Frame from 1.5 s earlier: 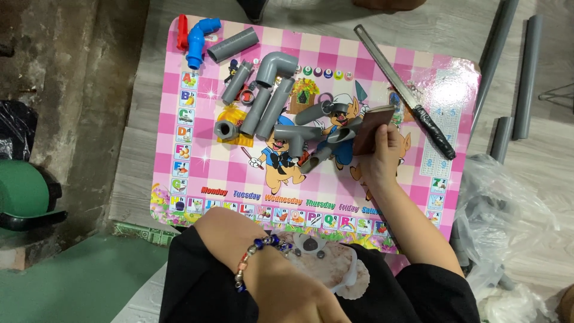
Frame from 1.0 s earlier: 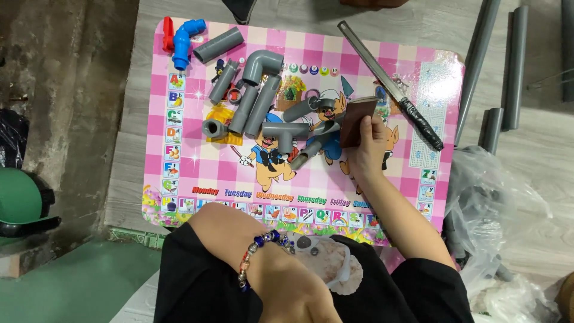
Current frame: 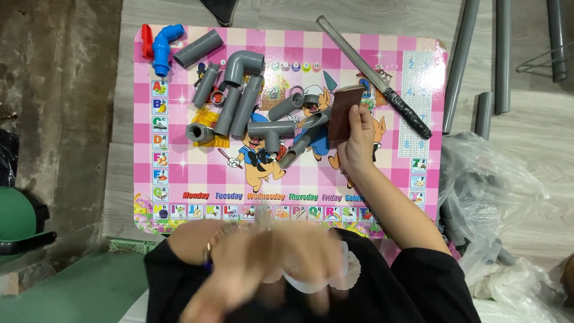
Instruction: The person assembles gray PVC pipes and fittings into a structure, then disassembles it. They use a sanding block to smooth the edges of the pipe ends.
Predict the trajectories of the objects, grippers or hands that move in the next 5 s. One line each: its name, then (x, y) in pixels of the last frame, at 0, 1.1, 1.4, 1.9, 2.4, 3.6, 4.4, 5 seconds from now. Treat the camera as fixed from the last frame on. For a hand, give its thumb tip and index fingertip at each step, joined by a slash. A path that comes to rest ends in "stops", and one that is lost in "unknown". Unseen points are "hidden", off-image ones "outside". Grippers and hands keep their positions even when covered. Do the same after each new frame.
folded brown sandpaper: (343, 114) (303, 159) (303, 159) (312, 152) (307, 159) stops
short gray angle-cut PVC pipe: (294, 153) (305, 139) stops
left hand: (291, 187)/(297, 184) (302, 151)/(303, 132) stops
right hand: (359, 108)/(351, 113) (310, 158)/(314, 149) (307, 159)/(314, 145) (311, 157)/(321, 140) (306, 160)/(318, 147) (304, 162)/(315, 145) (306, 160)/(318, 144) (302, 162)/(315, 148)

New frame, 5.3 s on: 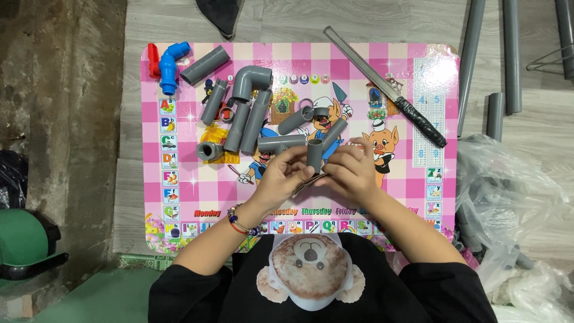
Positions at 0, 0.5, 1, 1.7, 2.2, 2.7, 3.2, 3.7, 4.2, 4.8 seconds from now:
folded brown sandpaper: (311, 181) (317, 173) (310, 180) (312, 181) (325, 173) (312, 181) (323, 173) (311, 181) (322, 173) (319, 173)
right hand: (311, 183)/(323, 166) (316, 179)/(329, 160) (311, 185)/(324, 168) (314, 184)/(325, 168) (326, 179)/(333, 165) (316, 181)/(326, 167) (323, 174)/(332, 160) (315, 180)/(325, 168) (324, 173)/(333, 160) (319, 175)/(330, 160)

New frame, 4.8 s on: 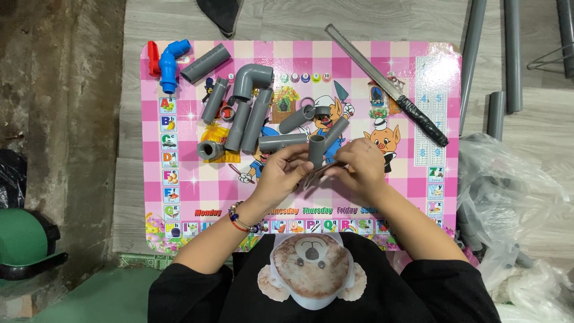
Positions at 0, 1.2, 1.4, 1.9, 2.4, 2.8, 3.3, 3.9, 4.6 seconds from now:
folded brown sandpaper: (320, 171) (313, 181) (322, 173) (314, 184) (323, 173) (314, 185) (343, 159) (312, 189) (314, 182)
left hand: (314, 165)/(315, 147) (318, 168)/(318, 150) (317, 166)/(316, 149) (320, 171)/(320, 152) (317, 167)/(318, 150) (318, 170)/(318, 151) (302, 154)/(307, 139) (319, 174)/(319, 145) (317, 169)/(318, 145)
right hand: (320, 174)/(331, 159) (317, 181)/(327, 170) (323, 176)/(334, 161) (320, 185)/(328, 172) (324, 177)/(337, 164) (319, 185)/(336, 175) (355, 169)/(358, 163) (315, 190)/(324, 183) (317, 184)/(328, 171)

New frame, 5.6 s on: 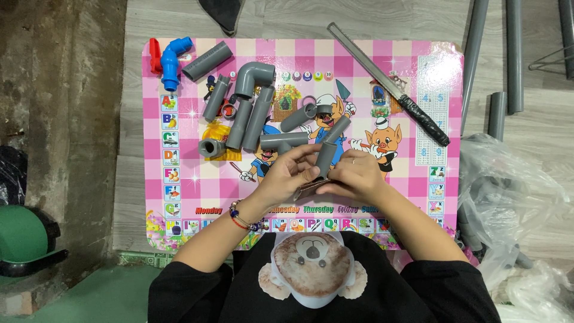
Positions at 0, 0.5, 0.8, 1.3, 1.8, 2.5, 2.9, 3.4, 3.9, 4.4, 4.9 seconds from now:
folded brown sandpaper: (315, 186) (322, 174) (320, 177) (317, 181) (318, 186) (321, 174) (321, 172) (323, 170) (319, 172) (327, 166) (319, 175)
short gray angle-cut PVC pipe: (326, 160) (322, 155) (321, 156) (322, 157) (324, 161) (320, 153) (317, 151) stops
left hand: (320, 169)/(322, 145) (317, 168)/(319, 145) (317, 167)/(319, 144) (317, 167)/(320, 144) (320, 169)/(322, 145) (313, 161)/(317, 143) (311, 159)/(313, 140) stops
right hand: (317, 188)/(329, 176) (322, 181)/(335, 168) (320, 182)/(337, 169) (319, 183)/(337, 172) (316, 189)/(337, 179) (324, 175)/(344, 169) (324, 172)/(344, 167) (324, 171)/(342, 167) (320, 172)/(338, 168) (327, 168)/(343, 165) (318, 176)/(338, 172)

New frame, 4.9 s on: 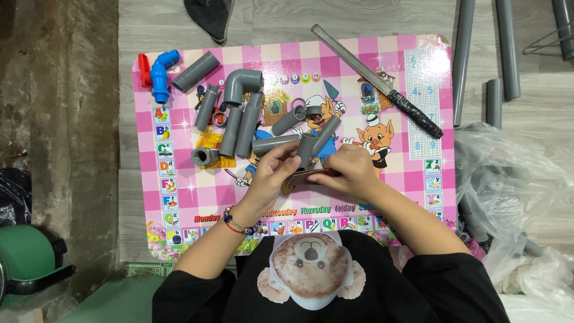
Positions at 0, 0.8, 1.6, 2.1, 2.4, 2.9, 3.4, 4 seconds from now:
folded brown sandpaper: (310, 175) (318, 165) (305, 177) (315, 169) (310, 173) (305, 178) (311, 177) (325, 146)
short gray angle-cut PVC pipe: (305, 153) (304, 155) (305, 154) (303, 154) (305, 154) (303, 152) (302, 152) (288, 119)
left hand: (298, 158)/(303, 142) (299, 160)/(304, 142) (299, 159)/(304, 142) (299, 159)/(304, 142) (298, 159)/(303, 143) (298, 158)/(303, 143) (295, 158)/(300, 142) (292, 128)/(278, 91)
right hand: (310, 176)/(329, 171) (318, 171)/(333, 165) (310, 175)/(327, 169) (314, 172)/(333, 165) (311, 174)/(330, 168) (309, 175)/(329, 169) (311, 177)/(333, 170) (330, 139)/(327, 142)

